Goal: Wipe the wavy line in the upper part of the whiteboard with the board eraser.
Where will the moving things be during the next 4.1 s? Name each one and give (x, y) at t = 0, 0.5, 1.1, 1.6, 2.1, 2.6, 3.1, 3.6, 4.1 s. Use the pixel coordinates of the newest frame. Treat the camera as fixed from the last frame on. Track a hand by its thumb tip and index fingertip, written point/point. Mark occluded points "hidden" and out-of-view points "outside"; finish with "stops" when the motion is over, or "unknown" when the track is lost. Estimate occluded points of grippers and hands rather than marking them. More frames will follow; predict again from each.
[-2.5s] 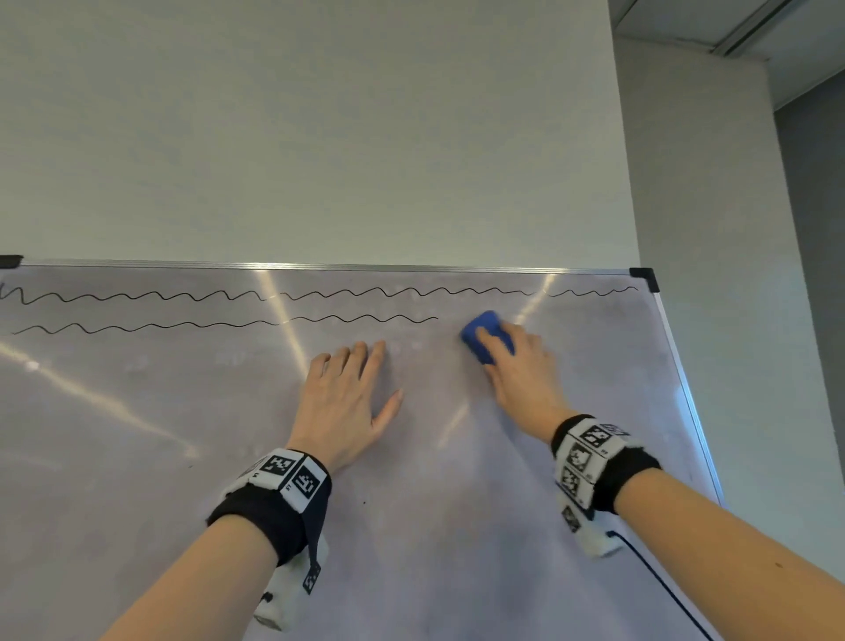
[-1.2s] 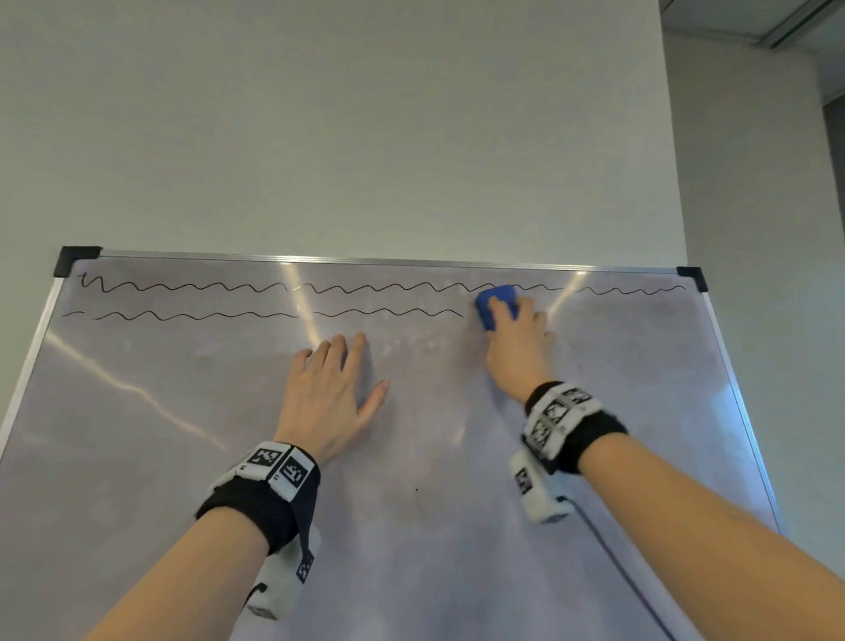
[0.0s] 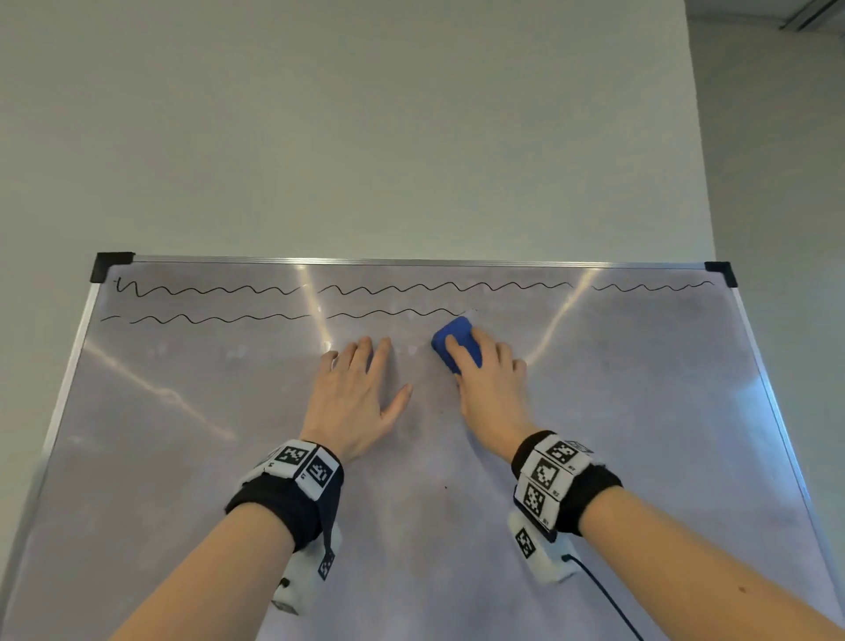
blue board eraser: (458, 346) (435, 350) (469, 345) (433, 352) (419, 345) (417, 344) (393, 345) (392, 332) (375, 328)
left hand: (406, 386)/(378, 350) (407, 381)/(378, 350) (371, 381)/(358, 342) (331, 378)/(313, 343) (327, 380)/(313, 346) (300, 382)/(293, 338) (276, 387)/(265, 348) (228, 394)/(227, 347) (217, 393)/(207, 351)
right hand: (465, 401)/(455, 349) (454, 408)/(434, 358) (475, 389)/(463, 347) (438, 398)/(427, 354) (421, 384)/(413, 343) (423, 385)/(413, 342) (395, 383)/(387, 341) (393, 368)/(387, 325) (372, 357)/(371, 317)

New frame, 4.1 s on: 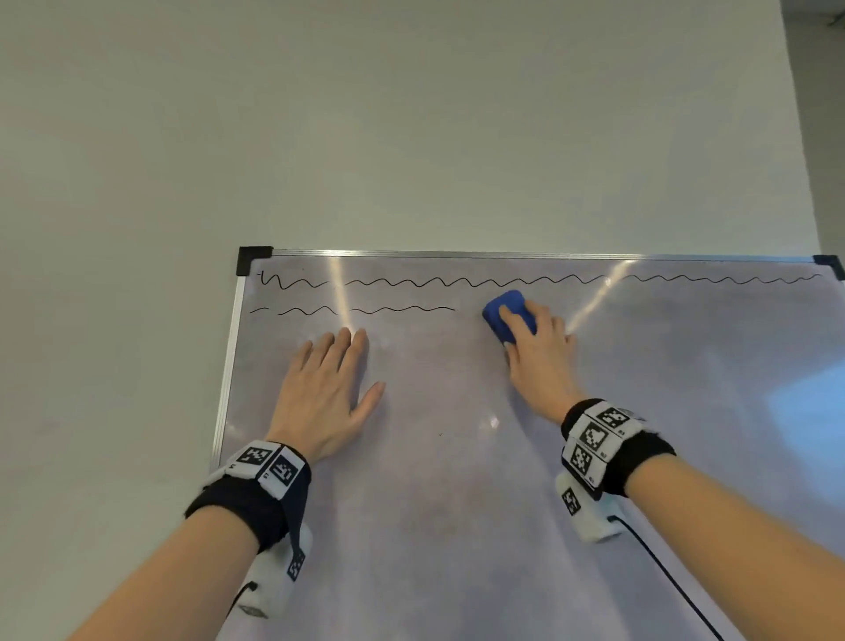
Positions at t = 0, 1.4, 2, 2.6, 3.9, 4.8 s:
blue board eraser: (511, 320) (456, 336) (450, 345) (384, 330) (357, 327) (270, 325)
left hand: (376, 382)/(353, 342) (376, 379)/(355, 333) (464, 377)/(456, 340) (416, 370)/(405, 320) (383, 358)/(371, 315) (271, 364)/(275, 316)
right hand: (510, 348)/(506, 309) (459, 373)/(448, 333) (493, 339)/(489, 308) (500, 355)/(498, 324) (488, 355)/(489, 324) (421, 356)/(430, 323)

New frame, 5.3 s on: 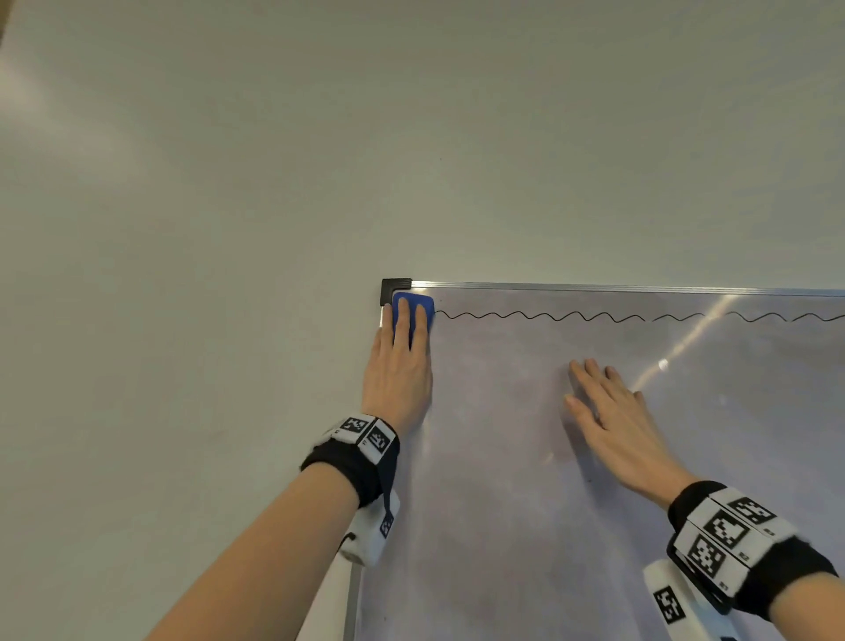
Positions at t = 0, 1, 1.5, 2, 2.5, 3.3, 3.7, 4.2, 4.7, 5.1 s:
blue board eraser: (412, 319) (421, 317) (422, 311) (434, 327) (512, 321) (462, 326) (595, 326) (547, 323) (533, 321) (625, 340)
left hand: (418, 357)/(414, 312) (429, 362)/(426, 315) (434, 344)/(425, 300) (443, 367)/(442, 327) (515, 367)/(514, 319) (479, 358)/(466, 323) (604, 374)/(595, 327) (565, 363)/(550, 308) (546, 354)/(529, 306) (619, 371)/(622, 317)
right hand: (571, 397)/(573, 360) (571, 396)/(573, 360) (570, 397)/(572, 362) (578, 394)/(576, 358) (648, 405)/(647, 373) (672, 410)/(666, 370) (711, 410)/(706, 373) (717, 410)/(709, 373) (723, 409)/(715, 372) (724, 399)/(713, 361)

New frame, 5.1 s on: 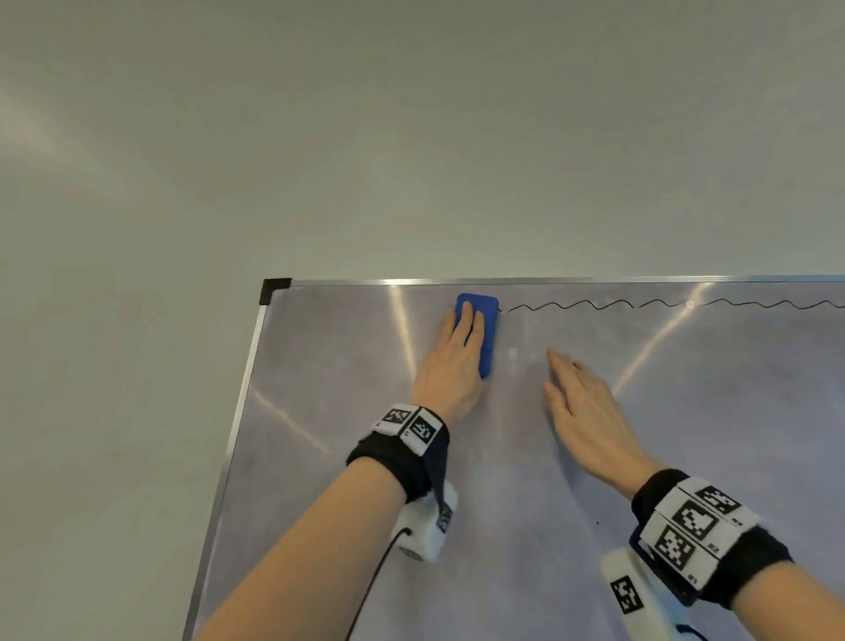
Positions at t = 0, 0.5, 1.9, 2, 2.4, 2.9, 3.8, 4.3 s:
blue board eraser: (475, 330) (469, 322) (489, 317) (515, 315) (578, 312) (703, 307) (660, 312) (744, 311)
left hand: (468, 360)/(473, 309) (388, 335)/(386, 301) (431, 354)/(419, 325) (434, 352)/(420, 322) (526, 340)/(515, 321) (559, 344)/(528, 323) (607, 326)/(573, 302) (677, 347)/(634, 318)
right hand: (548, 383)/(550, 348) (438, 343)/(456, 312) (489, 343)/(480, 308) (520, 344)/(507, 309) (578, 340)/(571, 297) (698, 336)/(694, 292) (674, 341)/(650, 302) (747, 343)/(735, 298)

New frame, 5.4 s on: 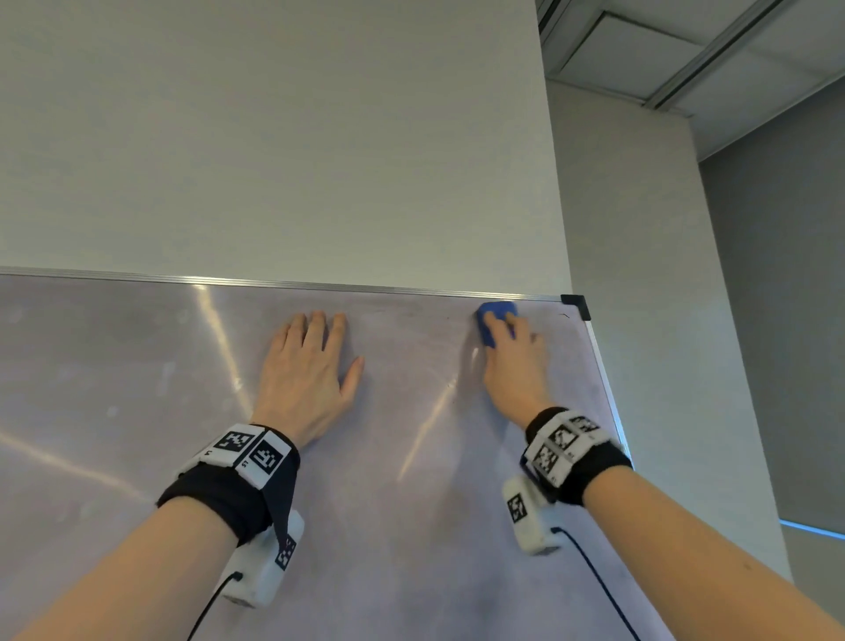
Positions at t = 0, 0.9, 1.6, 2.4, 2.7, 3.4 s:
blue board eraser: (498, 325) (561, 326) (564, 319) (392, 472) (324, 590) hidden
left hand: (358, 359)/(331, 330) (357, 357)/(333, 330) (355, 359)/(331, 329) (338, 400)/(337, 376) (264, 518)/(262, 542) outside
right hand: (497, 350)/(492, 311) (554, 343)/(557, 316) (558, 338)/(562, 309) (389, 503)/(392, 445) (311, 619)/(340, 539) unknown

